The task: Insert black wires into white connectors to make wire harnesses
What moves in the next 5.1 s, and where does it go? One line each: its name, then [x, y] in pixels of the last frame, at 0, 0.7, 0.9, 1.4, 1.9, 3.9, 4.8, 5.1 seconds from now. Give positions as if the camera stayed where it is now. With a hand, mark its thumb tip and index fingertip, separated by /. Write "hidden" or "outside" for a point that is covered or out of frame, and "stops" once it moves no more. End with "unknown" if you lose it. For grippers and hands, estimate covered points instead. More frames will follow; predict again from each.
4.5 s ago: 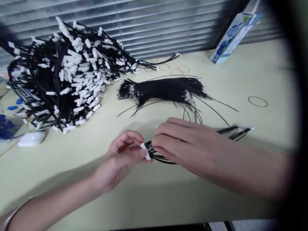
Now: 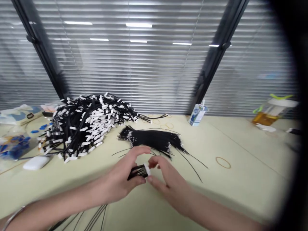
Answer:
black wire harness with white connector: [136, 172] [143, 177] [144, 179] [148, 187] [145, 184] [142, 188] [143, 186] [142, 185]
single black wire: hidden [151, 153] [151, 153] [151, 153] [151, 153] [151, 153] [136, 152] [167, 161]
left hand: [144, 177]/[151, 153] [138, 178]/[127, 186] [140, 178]/[133, 187] [146, 177]/[153, 183] [147, 177]/[150, 173] [150, 202]/[155, 187] [152, 196]/[156, 183] [152, 196]/[157, 186]
right hand: [150, 179]/[150, 168] [152, 173]/[147, 170] [155, 180]/[147, 181] [155, 192]/[158, 190] [157, 186]/[157, 183] [185, 185]/[181, 177] [160, 180]/[158, 179] [157, 182]/[156, 180]

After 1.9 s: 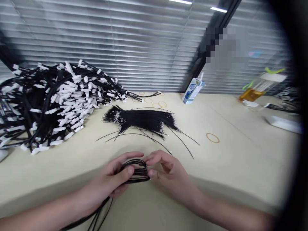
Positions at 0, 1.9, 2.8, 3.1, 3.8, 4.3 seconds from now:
black wire harness with white connector: [135, 171] [131, 178] [132, 173] stops
single black wire: [142, 134] [142, 134] [123, 137] [160, 144] [159, 144] [162, 146]
left hand: [137, 165]/[140, 157] [141, 193]/[147, 174] [143, 186]/[147, 167] [143, 186]/[148, 171] [143, 180]/[147, 167] [142, 181]/[146, 167]
right hand: [148, 172]/[148, 167] [179, 166]/[174, 157] [153, 167]/[150, 165] [149, 169]/[148, 165] [149, 163]/[146, 165] [149, 168]/[151, 170]

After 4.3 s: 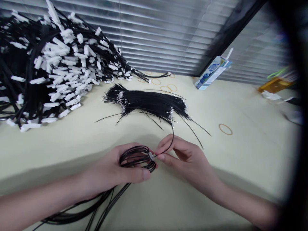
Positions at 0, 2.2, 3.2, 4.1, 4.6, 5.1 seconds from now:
black wire harness with white connector: [137, 159] [137, 162] [138, 165] stops
single black wire: [173, 133] hidden [214, 174] [237, 178] [232, 176] [236, 174]
left hand: [152, 172]/[154, 155] [153, 178]/[155, 162] [153, 180]/[154, 167] [155, 185]/[155, 164] stops

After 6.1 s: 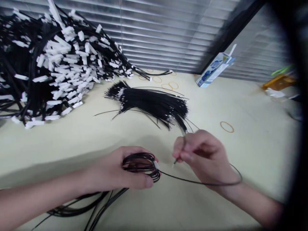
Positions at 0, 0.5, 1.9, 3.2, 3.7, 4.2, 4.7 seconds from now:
black wire harness with white connector: [141, 166] [141, 167] [140, 166] [138, 160] [140, 177] [141, 183] [141, 174]
single black wire: [212, 184] [215, 200] [220, 207] [227, 157] [238, 193] outside [215, 230]
single black wire: hidden hidden hidden [205, 145] [236, 190] [237, 216] [220, 229]
single black wire: [193, 124] [193, 124] [193, 124] [193, 124] [200, 132] [209, 140] [220, 152]
left hand: [156, 182]/[157, 164] [156, 184]/[158, 165] [156, 183]/[156, 167] [152, 176]/[156, 162] [155, 201]/[159, 174] [154, 210]/[159, 182] [158, 195]/[157, 177]

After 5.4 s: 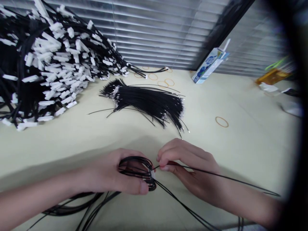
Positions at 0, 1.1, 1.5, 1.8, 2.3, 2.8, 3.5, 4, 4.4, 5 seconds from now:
black wire harness with white connector: [136, 171] [135, 162] [135, 159] [135, 158] [137, 165] [136, 167] [136, 167] [136, 167] [134, 160] [135, 160]
single black wire: [205, 221] [216, 209] [210, 184] [209, 182] [207, 194] [192, 197] [190, 199] [191, 206] [203, 197] [203, 176]
single black wire: [205, 218] [213, 202] [207, 179] [207, 176] [204, 186] [191, 193] [188, 195] [188, 203] [200, 193] [201, 174]
single black wire: [221, 176] [169, 131] [172, 134] [182, 127] [187, 149] [182, 129] [179, 135] [175, 134] [166, 131] [165, 129]
single black wire: hidden hidden [182, 119] [197, 90] [232, 119] [199, 151] [211, 160] [196, 156] [175, 136] [172, 133]
left hand: [151, 190]/[152, 171] [149, 181]/[153, 168] [147, 174]/[153, 164] [148, 174]/[154, 163] [152, 183]/[152, 166] [150, 184]/[152, 170] [150, 186]/[152, 169] [148, 185]/[151, 171] [148, 177]/[153, 165] [149, 175]/[155, 164]
right hand: [167, 164]/[164, 168] [177, 125]/[171, 127] [186, 126]/[189, 128] [218, 103]/[220, 105] [228, 122]/[219, 117] [162, 164]/[156, 164] [165, 172]/[158, 168] [158, 174]/[155, 170] [182, 121]/[178, 127] [181, 129]/[184, 132]

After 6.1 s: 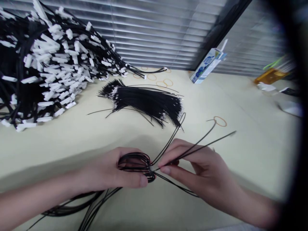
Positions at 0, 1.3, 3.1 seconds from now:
single black wire: [188, 191] [186, 199] [203, 191]
single black wire: [186, 189] [184, 196] [200, 188]
single black wire: [171, 138] [164, 137] [171, 135]
single black wire: [174, 137] [165, 138] [177, 137]
single black wire: [196, 143] [191, 148] [195, 153]
single black wire: [202, 147] [196, 155] hidden
right hand: [163, 171]/[158, 169] [156, 171]/[154, 169] unknown

